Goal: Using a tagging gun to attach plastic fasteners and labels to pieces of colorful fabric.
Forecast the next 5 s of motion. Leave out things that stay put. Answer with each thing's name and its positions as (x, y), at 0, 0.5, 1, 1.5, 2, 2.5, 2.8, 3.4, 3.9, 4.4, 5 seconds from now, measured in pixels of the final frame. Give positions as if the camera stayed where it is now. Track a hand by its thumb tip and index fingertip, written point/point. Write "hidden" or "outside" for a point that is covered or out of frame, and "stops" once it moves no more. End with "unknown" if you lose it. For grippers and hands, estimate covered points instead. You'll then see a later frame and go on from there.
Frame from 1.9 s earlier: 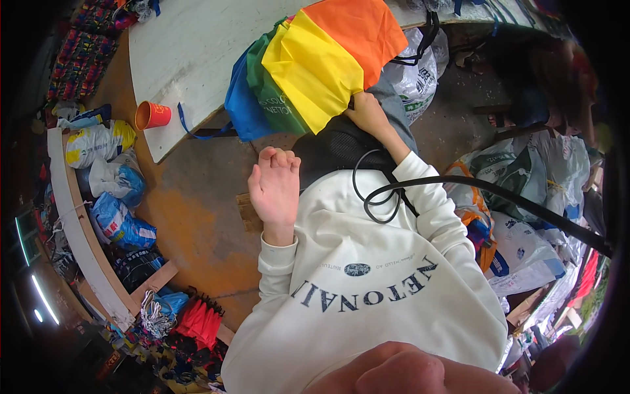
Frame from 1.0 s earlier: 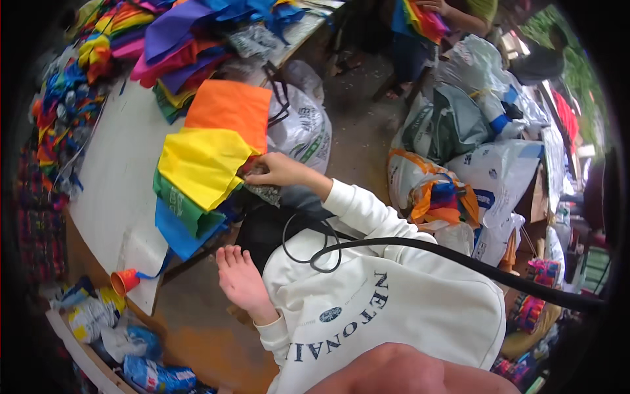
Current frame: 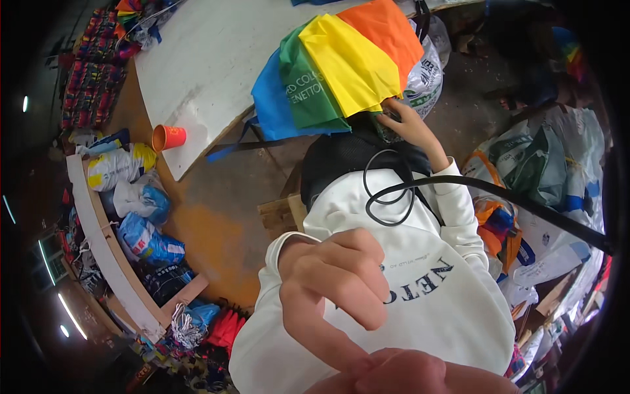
blue thread snips: hidden hidden (408, 56) (426, 9) (444, 39) (467, 71) (463, 77) (464, 75) (468, 76) (438, 113) (426, 68)
left hand: (358, 335)/(368, 351) (383, 288)/(387, 344) (368, 136)/(369, 120) (422, 180)/(431, 157) (426, 175)/(439, 150) (435, 180)/(448, 150) (434, 185)/(450, 162) (430, 183)/(447, 166) (420, 198)/(438, 187) (355, 171)/(364, 160) (415, 196)/(439, 184)
right hand: (378, 117)/(379, 105) (385, 119)/(386, 105) (427, 7)/(413, 0) outside (476, 13)/(466, 5) (479, 53)/(474, 43) (476, 59)/(471, 50) (477, 57)/(471, 47) (483, 58)/(478, 49) (439, 82)/(428, 79) (446, 40)/(438, 35)

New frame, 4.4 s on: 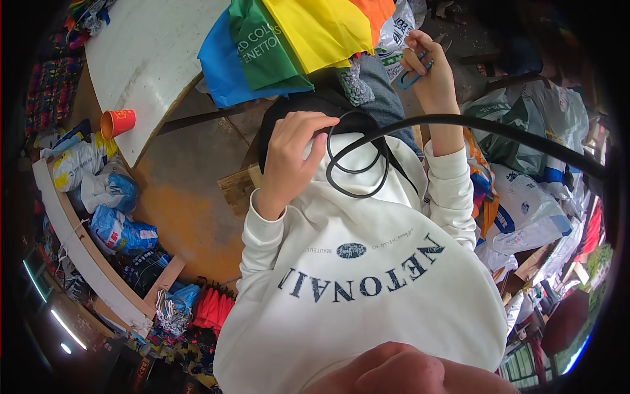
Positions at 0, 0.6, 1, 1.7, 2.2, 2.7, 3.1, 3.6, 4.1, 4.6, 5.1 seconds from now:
rainbow-colored umbrella canopy: (295, 39) (295, 39) (295, 39) (292, 30) (289, 25) (292, 26) (294, 27) (290, 32) stops
blue thread snips: (418, 71) (407, 21) (404, 30) (390, 54) (375, 53) stops
left hand: (322, 135)/(332, 122) (392, 162)/(420, 149) (381, 137)/(419, 116) (311, 122)/(318, 97) (355, 316)/(365, 368) (371, 287)/(362, 379) (375, 331)/(353, 359) (364, 387)/(364, 357) (350, 384)/(352, 362) (358, 180)/(365, 161) (356, 127)/(355, 102)
right hand: (422, 38)/(408, 34) outside (442, 6)/outside (373, 33)/(350, 26) (355, 55)/(354, 33) (351, 54)/(352, 35) (351, 55)/(354, 43) (356, 51)/(355, 41) (356, 53)/(354, 42) (355, 56)/(352, 49) (352, 58)/(351, 56)

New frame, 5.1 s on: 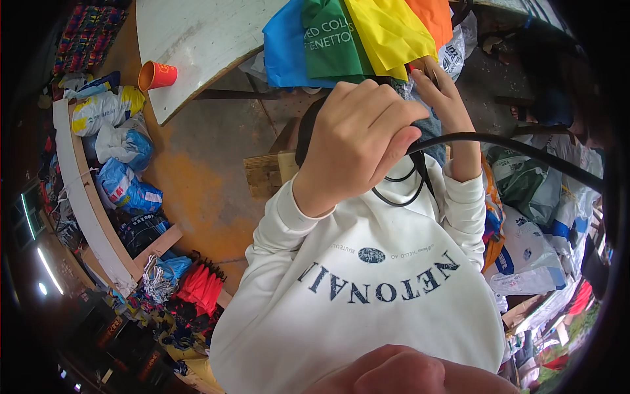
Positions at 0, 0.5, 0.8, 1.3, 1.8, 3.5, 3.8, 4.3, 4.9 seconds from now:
blue thread snips: (430, 75) (427, 77) (428, 84) (446, 73) (457, 72) (383, 102) stops
left hand: (419, 136)/(421, 113) (381, 208)/(383, 209) (426, 237)/(424, 234) (401, 266)/(397, 258) (392, 107)/(404, 101) (364, 91)/(359, 88) stops
right hand: (411, 72)/(409, 71) (405, 76)/(403, 81) (401, 82)/(384, 70) (420, 71)/(394, 47) (429, 67)/(396, 41) (380, 103)/(379, 99) stops

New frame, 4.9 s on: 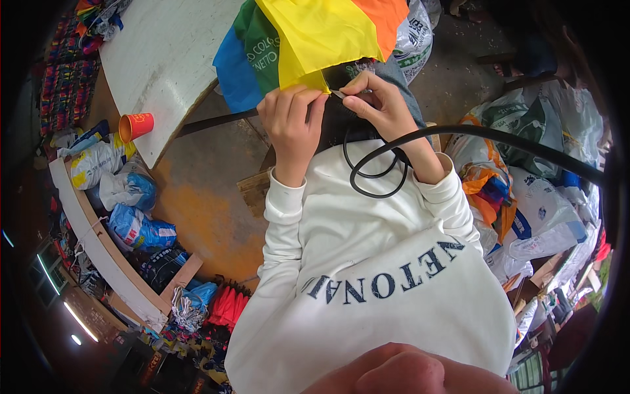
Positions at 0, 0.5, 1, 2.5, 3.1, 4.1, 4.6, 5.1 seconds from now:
blue thread snips: (346, 98) (350, 100) (358, 100) (356, 101) (319, 95) stops
right hand: (344, 101)/(345, 94) (332, 105)/(326, 88) (331, 76)/(322, 88) (332, 82)/(314, 78) (314, 101)/(311, 91) stops

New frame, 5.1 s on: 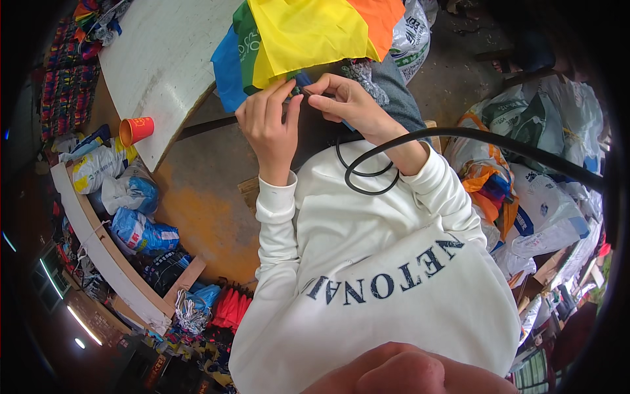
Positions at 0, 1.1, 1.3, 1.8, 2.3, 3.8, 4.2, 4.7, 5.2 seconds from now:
blue thread snips: (315, 95) (340, 104) (339, 104) (340, 105) (308, 111) (314, 93) (338, 82) stops
left hand: (300, 94)/(290, 84) (290, 100)/(285, 94) (292, 95)/(284, 93) (280, 101)/(275, 99) (284, 105)/(278, 102) (264, 119)/(260, 112) (282, 114)/(277, 100) (295, 99)/(295, 85) (312, 92)/(310, 81)
right hand: (310, 98)/(305, 95) (321, 80)/(318, 88) (321, 80)/(318, 88) (320, 81)/(317, 87) (303, 118)/(304, 98) (304, 97)/(307, 83) (324, 85)/(326, 71) (319, 87)/(311, 76) (325, 91)/(311, 72)

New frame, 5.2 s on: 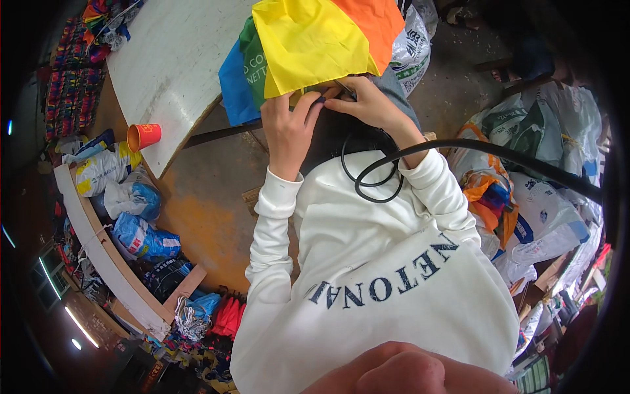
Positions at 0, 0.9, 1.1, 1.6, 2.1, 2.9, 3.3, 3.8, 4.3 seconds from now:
blue thread snips: (343, 95) (396, 86) (366, 111) (332, 107) (332, 108) (340, 111) (400, 100) (412, 91) (395, 97)
left hand: (316, 105)/(315, 95) (306, 110)/(303, 105) stops
right hand: (328, 104)/(316, 86) (381, 93)/(384, 84) (364, 114)/(367, 96) (330, 111)/(326, 108) (328, 110)/(324, 107) (325, 116)/(326, 103) (385, 106)/(389, 101) (401, 94)/(401, 85) (389, 103)/(389, 92)

